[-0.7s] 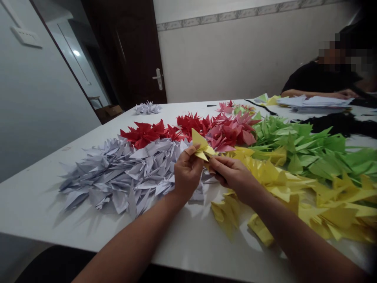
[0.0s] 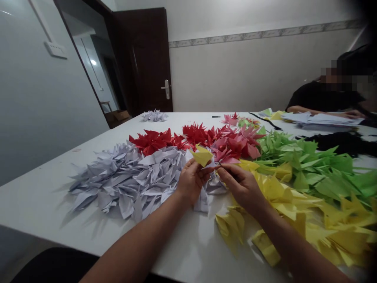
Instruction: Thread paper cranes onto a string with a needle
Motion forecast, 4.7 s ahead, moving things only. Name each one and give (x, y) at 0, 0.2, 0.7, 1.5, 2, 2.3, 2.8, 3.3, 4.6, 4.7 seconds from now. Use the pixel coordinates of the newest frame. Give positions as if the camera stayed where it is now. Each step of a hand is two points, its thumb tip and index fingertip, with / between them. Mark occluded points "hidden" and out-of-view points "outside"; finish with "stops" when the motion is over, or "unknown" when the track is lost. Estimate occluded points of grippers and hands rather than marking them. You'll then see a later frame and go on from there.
yellow paper crane: (202, 156) (205, 158) (218, 163) (243, 149) hidden hidden hidden hidden hidden hidden
yellow paper crane: hidden hidden hidden hidden hidden hidden (274, 146) (211, 164) (207, 162) (208, 162)
thin black pointed tool: (227, 169) (227, 172) (237, 168) (265, 162) (334, 163) (321, 156) (301, 144) (232, 167) (231, 175) (231, 175)
left hand: (204, 161)/(203, 158) (206, 163)/(206, 159) (217, 167)/(213, 168) (224, 179)/(217, 159) (218, 179)/(216, 161) (218, 181)/(216, 160) (219, 179)/(221, 169) (215, 166)/(209, 162) (211, 167)/(212, 165) (211, 167)/(212, 165)
right hand: (218, 170)/(214, 172) (215, 172)/(213, 176) (220, 168)/(221, 163) (246, 155)/(248, 157) (305, 163)/(307, 164) (279, 163)/(284, 168) (282, 148)/(285, 147) (220, 170)/(218, 164) (220, 174)/(215, 169) (220, 174)/(214, 168)

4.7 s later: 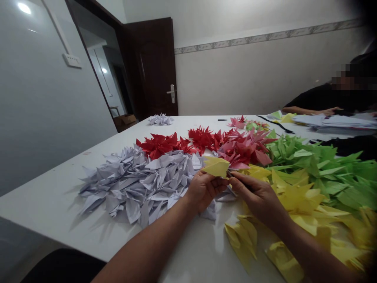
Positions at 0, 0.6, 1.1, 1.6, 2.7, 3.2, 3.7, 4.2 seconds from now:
yellow paper crane: (216, 167) (216, 167) (217, 167) (216, 167) (215, 167) (216, 167) (230, 177) (225, 171)
thin black pointed tool: (242, 182) (243, 181) (243, 182) (242, 183) (242, 184) (242, 182) (253, 177) (252, 184)
left hand: (219, 173)/(221, 170) (219, 173)/(223, 169) (219, 173)/(222, 169) (220, 173)/(222, 170) (220, 173)/(223, 170) (220, 174)/(221, 169) (231, 179)/(226, 174) (220, 168)/(213, 166)
right hand: (230, 180)/(223, 174) (230, 179)/(223, 176) (231, 180)/(223, 173) (230, 180)/(223, 173) (231, 180)/(223, 173) (230, 180)/(224, 176) (235, 176)/(233, 172) (237, 180)/(233, 178)

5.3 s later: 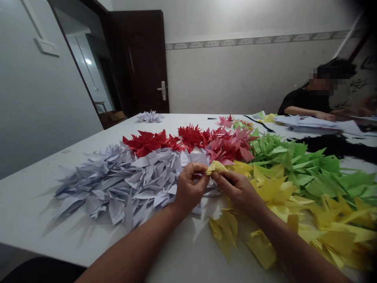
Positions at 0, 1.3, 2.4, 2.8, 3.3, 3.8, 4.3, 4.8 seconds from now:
yellow paper crane: (216, 167) (240, 160) hidden hidden hidden hidden hidden hidden
yellow paper crane: hidden hidden hidden (232, 148) (216, 170) (215, 174) (216, 174) (219, 174)
thin black pointed tool: (226, 178) (267, 164) (260, 166) (257, 166) (234, 190) (230, 183) hidden hidden
thin needle: (200, 175) (203, 173) (209, 167) (206, 169) (205, 169) (204, 170) (201, 171) (205, 171)
left hand: (209, 173)/(207, 172) (210, 173)/(206, 163) (211, 178)/(210, 167) (211, 176)/(209, 162) (210, 172)/(210, 166) (213, 172)/(204, 163) (212, 170)/(207, 169) (215, 172)/(210, 172)
right hand: (212, 175)/(211, 183) (247, 159)/(248, 157) (275, 166)/(279, 169) (244, 161)/(240, 157) (222, 188)/(215, 183) (223, 182)/(219, 188) (222, 179)/(227, 194) (222, 178)/(228, 194)

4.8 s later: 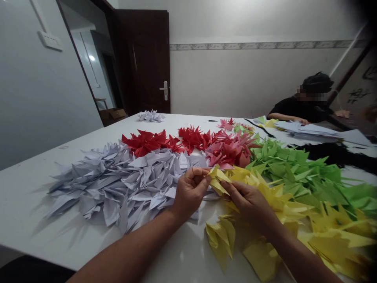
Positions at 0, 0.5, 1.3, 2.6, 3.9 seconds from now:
thin needle: (204, 175) hidden hidden (211, 186) hidden
left hand: (214, 177)/(209, 176) (216, 182)/(209, 175) (208, 171)/(202, 174) (215, 191)/(216, 185) (199, 173)/(202, 163)
right hand: (221, 183)/(227, 200) (221, 182)/(230, 199) (227, 189)/(227, 173) (263, 165)/(261, 165) (236, 180)/(231, 170)

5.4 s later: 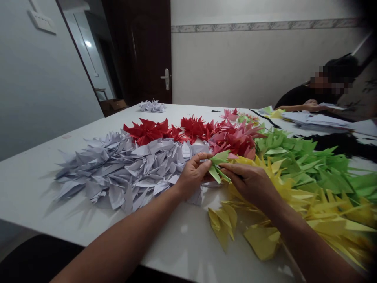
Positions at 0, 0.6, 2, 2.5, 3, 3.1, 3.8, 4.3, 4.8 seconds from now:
green paper crane: (219, 165) (222, 157) hidden hidden hidden hidden hidden hidden hidden
green paper crane: hidden hidden hidden hidden hidden hidden hidden (255, 143) (219, 157)
thin black pointed tool: (237, 175) (243, 170) hidden hidden hidden hidden hidden hidden (242, 168)
left hand: (216, 161)/(212, 158) (215, 158)/(213, 156) (218, 169)/(216, 160) (218, 169)/(216, 160) (220, 171)/(218, 162) (220, 171)/(217, 162) (221, 171)/(219, 163) (225, 172)/(219, 156) (216, 162)/(215, 161)
right hand: (222, 169)/(216, 165) (229, 166)/(226, 164) (292, 150)/(293, 155) (294, 170)/(314, 180) unknown

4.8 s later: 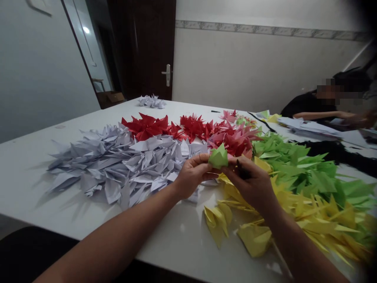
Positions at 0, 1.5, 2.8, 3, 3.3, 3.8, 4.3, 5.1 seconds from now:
green paper crane: (219, 157) (214, 157) (216, 167) stops
thin black pointed tool: (241, 170) (227, 185) (234, 170) stops
left hand: (216, 162)/(214, 161) (213, 167)/(209, 157) (215, 165)/(210, 168) stops
right hand: (224, 169)/(222, 167) (217, 167)/(218, 181) (219, 170)/(218, 167) (217, 172)/(216, 167) (217, 171)/(216, 168) stops

